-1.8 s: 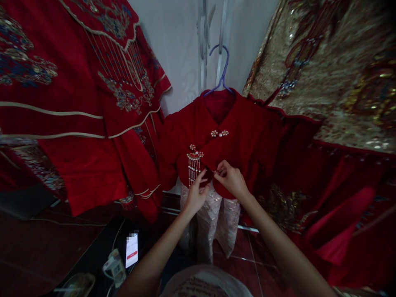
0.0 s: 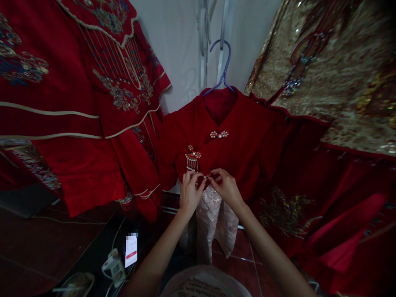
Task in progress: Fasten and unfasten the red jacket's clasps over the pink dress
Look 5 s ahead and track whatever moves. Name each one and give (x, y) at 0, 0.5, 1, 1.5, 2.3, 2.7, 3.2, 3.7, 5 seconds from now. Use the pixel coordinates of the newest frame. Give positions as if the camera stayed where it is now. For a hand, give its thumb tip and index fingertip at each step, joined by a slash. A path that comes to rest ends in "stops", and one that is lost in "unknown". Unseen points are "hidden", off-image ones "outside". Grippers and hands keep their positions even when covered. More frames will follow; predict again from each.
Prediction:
red jacket with pearl clasps: (217, 146) (216, 145) (217, 146) (218, 148) (229, 149) (225, 150) (234, 147) (225, 117) (182, 159)
pink brocade dress: (211, 221) (211, 221) (211, 221) (211, 221) (211, 221) (211, 221) (211, 221) (211, 221) (223, 187)
purple clothes hanger: (223, 78) (223, 78) (223, 78) (223, 78) (223, 78) (223, 78) (223, 78) (223, 78) (225, 87)
left hand: (205, 180)/(204, 174) (203, 179)/(202, 178) (201, 172)/(200, 169) (195, 154)/(195, 153) (222, 138)/(223, 134) (220, 132)/(224, 128) (198, 129)/(198, 109) (170, 104)/(170, 99) (179, 121)/(186, 119)
right hand: (212, 177)/(211, 172) (209, 178)/(210, 178) (212, 182)/(214, 182) (216, 195)/(217, 191) (234, 205)/(234, 198) (229, 189)/(225, 183) (210, 122)/(216, 115) (268, 100)/(272, 111) (266, 115)/(262, 117)

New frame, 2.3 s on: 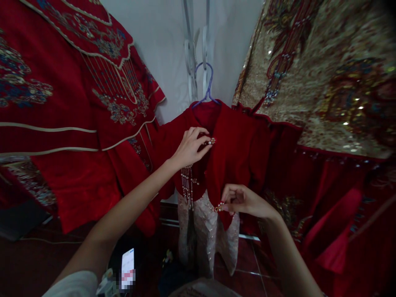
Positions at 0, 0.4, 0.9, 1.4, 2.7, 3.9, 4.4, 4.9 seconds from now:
red jacket with pearl clasps: (218, 155) (214, 156) (222, 153) (213, 126) (176, 167) (177, 194) (202, 184) (182, 195)
pink brocade dress: (207, 231) (207, 231) (207, 231) (207, 231) (216, 192) (219, 206) (240, 207) (239, 207)
purple clothes hanger: (208, 93) (208, 93) (208, 93) (208, 93) (209, 101) (206, 100) stops
left hand: (211, 146)/(212, 142) (208, 140)/(212, 137) (189, 138)/(187, 121) (163, 117)/(162, 113) (172, 131)/(179, 130) (192, 161)/(203, 158) (220, 146)/(225, 146) (189, 160)/(199, 159)
right hand: (225, 208)/(225, 202) (218, 193)/(216, 188) (197, 132)/(204, 125) (249, 110)/(255, 119) (248, 123)/(246, 125) (251, 146)/(250, 144) (266, 135)/(265, 133) (280, 129)/(280, 127)

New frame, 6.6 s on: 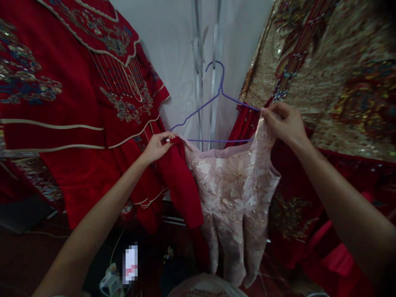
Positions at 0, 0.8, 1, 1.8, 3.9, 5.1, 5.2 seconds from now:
red jacket with pearl clasps: (183, 186) (160, 172) (165, 170) (162, 172) (212, 132) stops
pink brocade dress: (230, 196) (213, 192) (215, 191) (216, 192) (211, 191) (208, 228) (208, 228)
left hand: (177, 143)/(178, 140) (162, 136)/(162, 134) (168, 131)/(168, 129) (156, 127)/(157, 126) (182, 114)/(183, 119) (164, 126)/(163, 117) (167, 130)/(164, 121)
right hand: (262, 111)/(265, 116) (253, 114)/(258, 120) (253, 115)/(258, 120) (255, 112)/(260, 119) (264, 130)/(266, 134) (264, 141)/(271, 135) (258, 138)/(267, 135)

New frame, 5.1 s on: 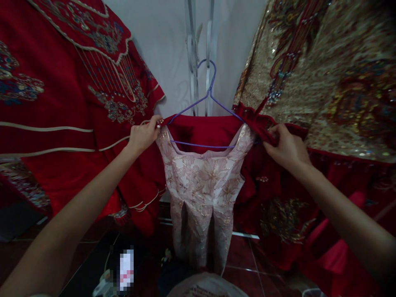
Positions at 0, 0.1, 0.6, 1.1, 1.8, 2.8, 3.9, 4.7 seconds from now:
red jacket with pearl clasps: (207, 132) (209, 132) (210, 134) (209, 155) (209, 163) (209, 161) (211, 153) (212, 153)
left hand: (158, 127)/(157, 118) (161, 131)/(158, 122) (193, 141)/(189, 138) (202, 153)/(203, 145) (205, 156)/(207, 152) (207, 155)/(208, 155) (206, 152)/(213, 153) (189, 165)/(187, 159)
right hand: (260, 141)/(267, 135) (254, 138)/(263, 135) (212, 134)/(216, 137) (210, 155)/(216, 144) (210, 152)/(209, 147) (210, 150)/(208, 141) (225, 171)/(230, 156) (207, 172)/(208, 164)

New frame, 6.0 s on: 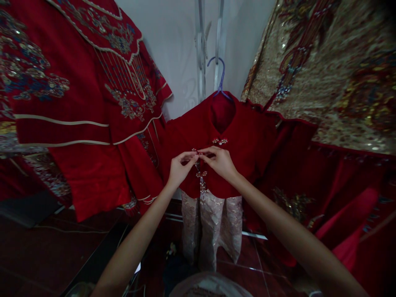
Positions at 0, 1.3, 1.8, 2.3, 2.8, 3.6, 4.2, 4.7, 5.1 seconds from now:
left hand: (197, 157)/(197, 154) (208, 183)/(205, 171) (217, 186)/(203, 166) (199, 196)/(189, 182) (200, 187)/(185, 174) (197, 181)/(187, 170) (197, 182)/(196, 179) (199, 185)/(197, 180) (196, 184)/(192, 178)
right hand: (201, 155)/(197, 152) (214, 179)/(215, 178) (226, 177)/(230, 174) (223, 177)/(229, 176) (216, 184)/(219, 182) (210, 182)/(213, 181) (204, 181)/(199, 179) (203, 180)/(198, 178) (213, 175)/(213, 173)

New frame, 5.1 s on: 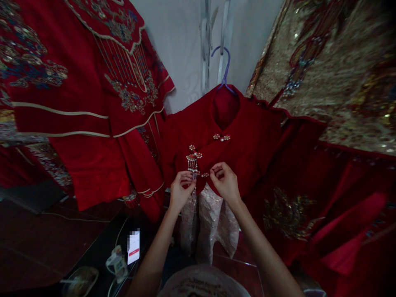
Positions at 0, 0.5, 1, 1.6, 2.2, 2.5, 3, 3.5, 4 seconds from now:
left hand: (195, 180)/(191, 174) (203, 184)/(203, 176) (200, 183)/(200, 180) (201, 183)/(200, 181) (194, 159)/(194, 152) (188, 153)/(193, 149) (197, 149)/(199, 149) (218, 144)/(220, 140) (213, 135)/(214, 132)
right hand: (212, 171)/(212, 169) (208, 178)/(207, 172) (204, 179)/(206, 177) (205, 182)/(206, 179) (208, 192)/(207, 189) (203, 194)/(202, 190) (201, 191)/(201, 188) (202, 195)/(202, 191) (212, 177)/(211, 179)

